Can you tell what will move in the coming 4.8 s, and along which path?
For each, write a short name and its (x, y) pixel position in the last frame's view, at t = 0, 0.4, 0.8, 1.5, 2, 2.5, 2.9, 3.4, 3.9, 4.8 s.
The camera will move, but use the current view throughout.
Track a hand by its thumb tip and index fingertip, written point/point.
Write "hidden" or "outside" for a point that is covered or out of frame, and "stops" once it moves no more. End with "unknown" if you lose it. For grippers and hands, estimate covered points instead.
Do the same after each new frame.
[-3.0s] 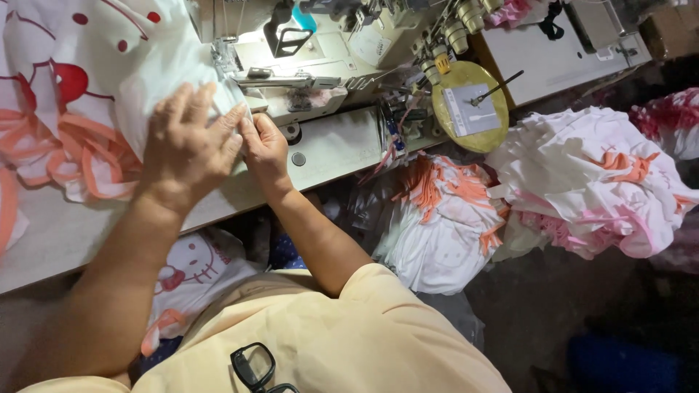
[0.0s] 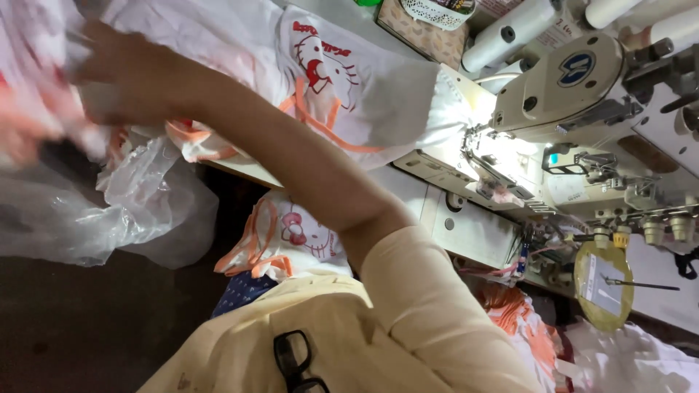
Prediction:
white Hello Kitty top with orange trim: (208, 49) (197, 85) hidden hidden hidden hidden hidden hidden hidden hidden
white Hello Kitty top with orange trim: (295, 235) (295, 235) (295, 235) (303, 233) (337, 212) (371, 182) (376, 183) (367, 184) (362, 172) (375, 167)
right hand: (125, 130)/(75, 88) (268, 72)/(269, 84) unknown

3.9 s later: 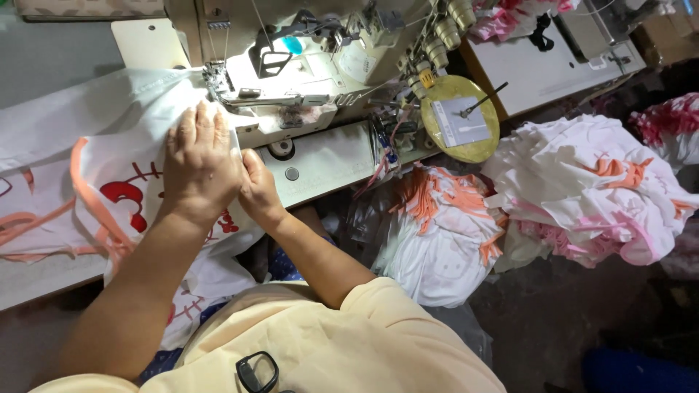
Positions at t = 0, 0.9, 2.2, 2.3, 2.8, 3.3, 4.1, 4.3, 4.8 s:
white Hello Kitty top with orange trim: (164, 191) (178, 176) (169, 142) (184, 151) (191, 167) (185, 164) (170, 125) (162, 121) (139, 114)
left hand: (227, 147)/(218, 114) (116, 234)/(135, 223) (174, 209)/(182, 176) (164, 215)/(167, 189) (142, 236)/(157, 211) (133, 219)/(152, 187) (106, 135)/(118, 110) (93, 110)/(103, 87) (235, 153)/(236, 133)
right hand: (237, 155)/(229, 163) (260, 145)/(254, 145) (237, 150)/(238, 157) (242, 159)/(242, 157) (260, 158)/(254, 156) (239, 163)/(243, 177) (236, 145)/(235, 158) (236, 145)/(234, 159) (239, 138)/(240, 157)

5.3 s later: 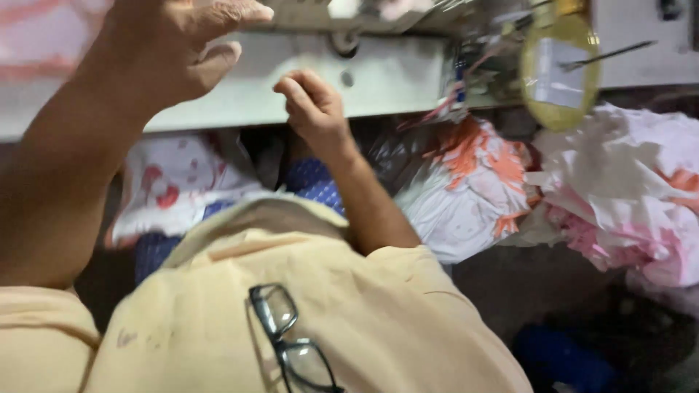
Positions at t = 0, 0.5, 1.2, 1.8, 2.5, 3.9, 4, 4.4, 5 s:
white Hello Kitty top with orange trim: (180, 186) (179, 175) (180, 181) (175, 160) (211, 55) (252, 67) (252, 67) (256, 76) (227, 84)
left hand: (225, 42)/(257, 16) (145, 214)/(147, 210) (176, 178)/(165, 157) (219, 173)/(214, 176) outside outside outside outside (303, 24)/outside
right hand: (285, 82)/(280, 94) (228, 200)/(205, 184) (185, 158)/(208, 161) (217, 188)/(211, 157) (321, 10)/(304, 15) outside (320, 4)/outside (310, 10)/(300, 30) (302, 37)/(290, 46)

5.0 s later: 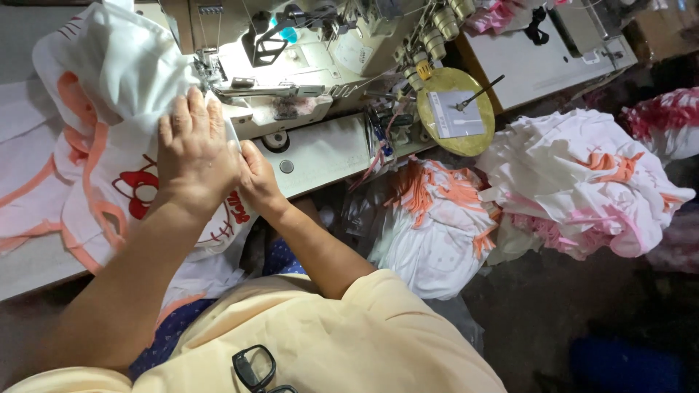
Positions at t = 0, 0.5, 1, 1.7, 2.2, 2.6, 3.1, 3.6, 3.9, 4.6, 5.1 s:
white Hello Kitty top with orange trim: (175, 202) (180, 207) (190, 193) (180, 196) (176, 193) (176, 166) (170, 132) (169, 142) (174, 140) (167, 137) (165, 104)
left hand: (231, 140)/(212, 103) (228, 135)/(213, 111) (190, 102)/(201, 95) (220, 129)/(214, 110) (230, 134)/(213, 103) (108, 193)/(130, 183) (172, 200)/(164, 154) (112, 236)/(150, 213) (175, 219)/(172, 206) (141, 174)/(148, 159) (106, 103)/(110, 84)
right hand: (233, 148)/(227, 157) (230, 142)/(226, 141) (239, 126)/(240, 119) (235, 152)/(230, 163) (240, 143)/(234, 157) (235, 140)/(240, 161) (238, 132)/(233, 149) (236, 146)/(239, 161) (233, 134)/(235, 151) stops

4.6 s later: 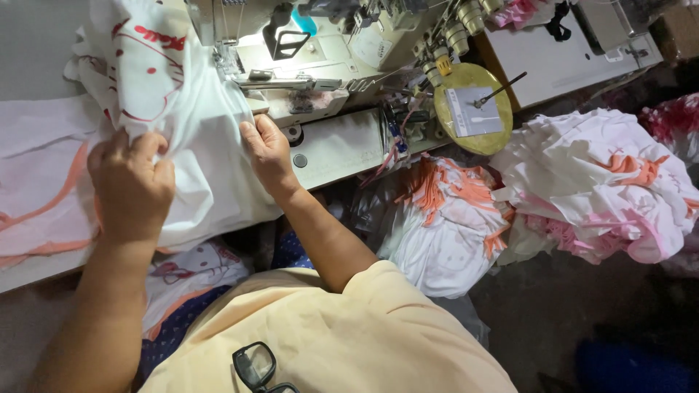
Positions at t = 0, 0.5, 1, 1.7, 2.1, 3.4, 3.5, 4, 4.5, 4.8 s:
white Hello Kitty top with orange trim: (180, 126) (178, 93) (136, 91) hidden hidden (115, 39) stops
white Hello Kitty top with orange trim: (191, 275) (191, 275) (191, 275) (191, 275) (114, 302) hidden outside (102, 374) (174, 216) (203, 189)
left hand: (154, 163)/(160, 148) (121, 91)/(125, 72) (241, 126)/(238, 105) (132, 290)/(146, 277) (189, 281)/(190, 280) (139, 227)/(139, 224) (99, 228)/(108, 221) (61, 220)/(78, 216) (145, 140)/(138, 102) (205, 106)/(204, 82)
right hand: (245, 124)/(252, 142) (243, 122)/(248, 141) (246, 116)/(251, 139) (245, 244)/(251, 248) (216, 267)/(212, 268) (229, 272)/(218, 262) (240, 248)/(248, 240) (244, 218)/(250, 214) (227, 119)/(237, 117) (239, 120)/(237, 133)

